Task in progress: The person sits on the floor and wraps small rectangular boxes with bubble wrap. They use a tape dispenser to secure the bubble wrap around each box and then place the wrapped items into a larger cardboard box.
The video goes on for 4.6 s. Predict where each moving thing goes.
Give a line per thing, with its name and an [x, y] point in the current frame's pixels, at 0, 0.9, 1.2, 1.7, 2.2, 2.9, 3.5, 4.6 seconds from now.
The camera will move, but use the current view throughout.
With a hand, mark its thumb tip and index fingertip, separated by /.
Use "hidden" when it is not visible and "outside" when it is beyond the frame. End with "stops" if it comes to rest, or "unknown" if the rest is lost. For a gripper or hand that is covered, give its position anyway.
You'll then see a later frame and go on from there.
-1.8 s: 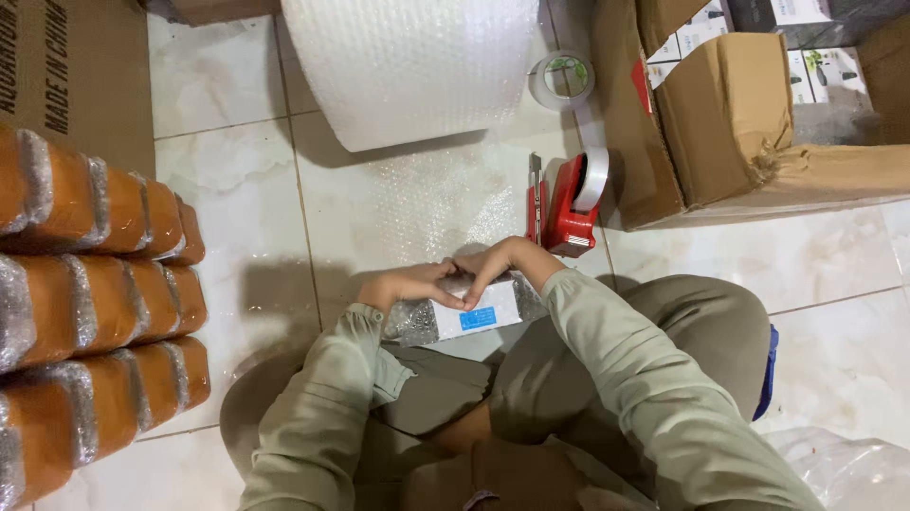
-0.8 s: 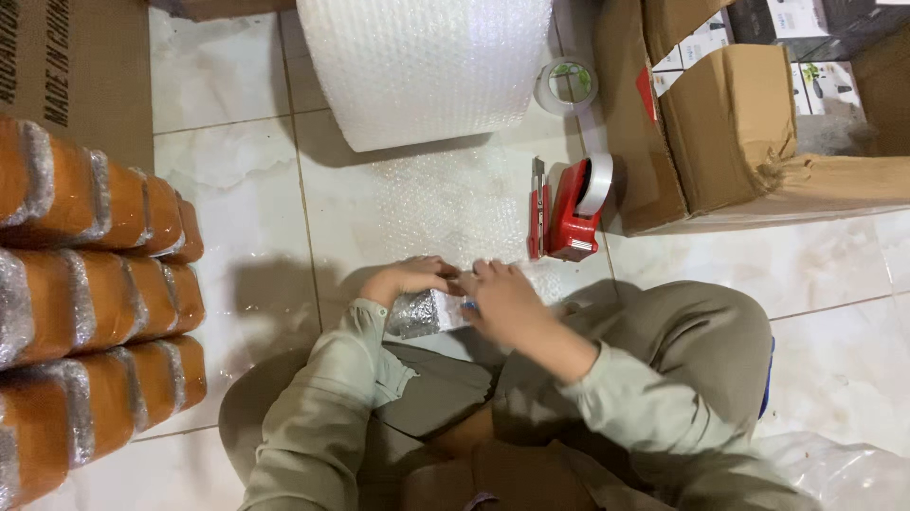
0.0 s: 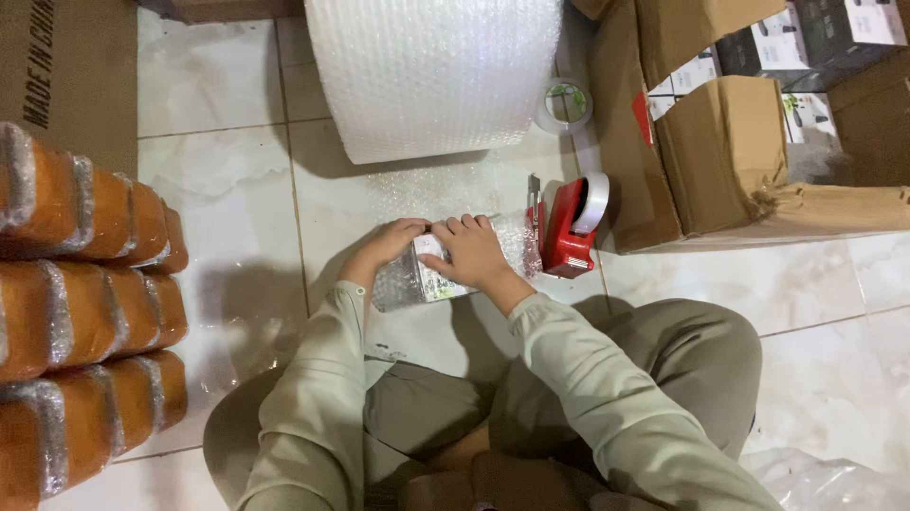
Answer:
small white and black product box: [455, 265] [453, 272] [460, 318] [461, 326] [461, 319] [453, 268] [453, 266] [451, 283]
large bubble wrap roll: [434, 74] [434, 74] [430, 92] [457, 131] [446, 119] [429, 86] [430, 78] [436, 84]
left hand: [421, 228]/[429, 226] [413, 236]/[438, 224] [436, 282]/[448, 266] [449, 298]/[439, 296] [445, 302]/[431, 297] [429, 219]/[432, 194] [414, 218]/[428, 222] [442, 247]/[432, 256]
right hand: [422, 261]/[440, 234] [466, 303]/[433, 254] [477, 356]/[443, 307] [474, 339]/[453, 296] [462, 339]/[460, 316] [424, 256]/[436, 237] [426, 249]/[442, 240] [447, 226]/[443, 211]

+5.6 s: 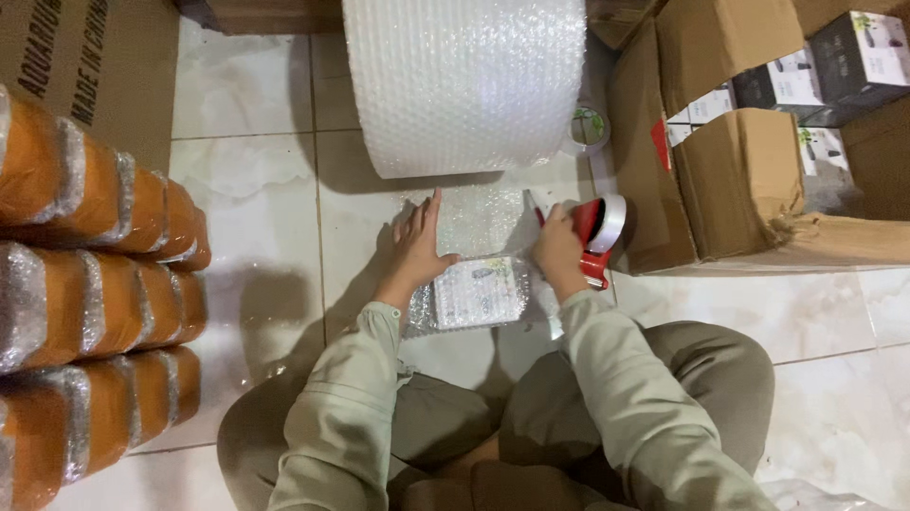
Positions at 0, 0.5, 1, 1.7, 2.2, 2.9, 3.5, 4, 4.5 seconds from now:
small white and black product box: [476, 292] [469, 294] [477, 294] [469, 303] [482, 333] [474, 289] [473, 307] [484, 311] [481, 312]
red utility knife: [542, 221] [437, 228] [568, 210] [521, 233] stops
left hand: [458, 258]/[436, 187] [463, 260]/[425, 202] [467, 253]/[427, 226] [450, 241]/[437, 231] [458, 285]/[457, 280] [470, 285]/[467, 281] [468, 326]/[478, 322] [471, 330]/[482, 328] [470, 338]/[483, 331]
right hand: [546, 244]/[554, 218] [459, 255]/[432, 230] [589, 205]/[581, 209] [451, 271]/[463, 273] [455, 311]/[468, 293] [471, 312]/[466, 294] [543, 280]/[551, 278] [593, 265]/[597, 270] [565, 294]/[570, 295]

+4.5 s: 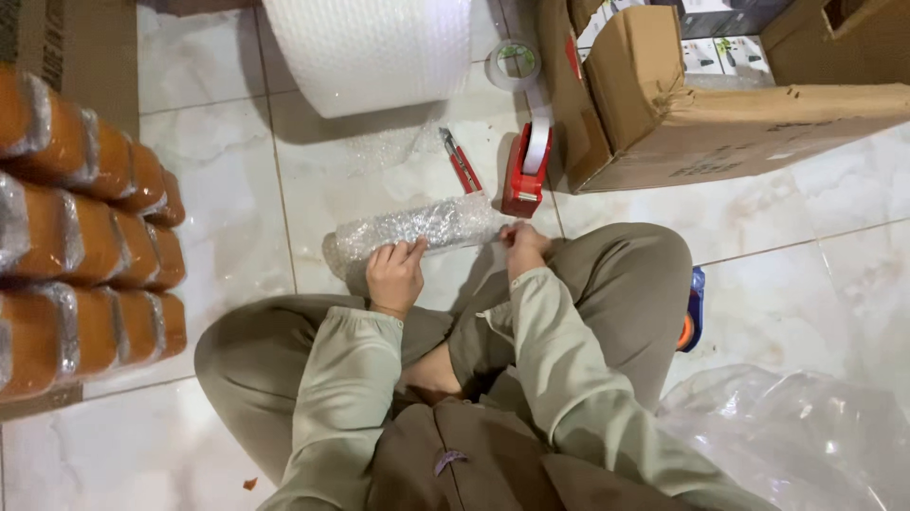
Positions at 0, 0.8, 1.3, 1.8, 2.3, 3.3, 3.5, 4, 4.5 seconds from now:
small white and black product box: [421, 229] [410, 226] [409, 224] [395, 220] [401, 224] [420, 236] stops
left hand: [413, 253]/[424, 245] [400, 248]/[403, 244] [384, 241]/[385, 237] [398, 230]/[349, 215] [405, 230]/[385, 213] [400, 234]/[405, 220] [406, 244]/[414, 226] [405, 251]/[420, 244] [417, 251]/[420, 243]
right hand: [517, 224]/[522, 226] [421, 245]/[433, 249] [408, 251]/[393, 242] [412, 225]/[424, 166] [409, 213]/[410, 194] [421, 224]/[423, 226] [416, 237]/[424, 227] [536, 183]/[534, 189] [486, 210]/[482, 213]

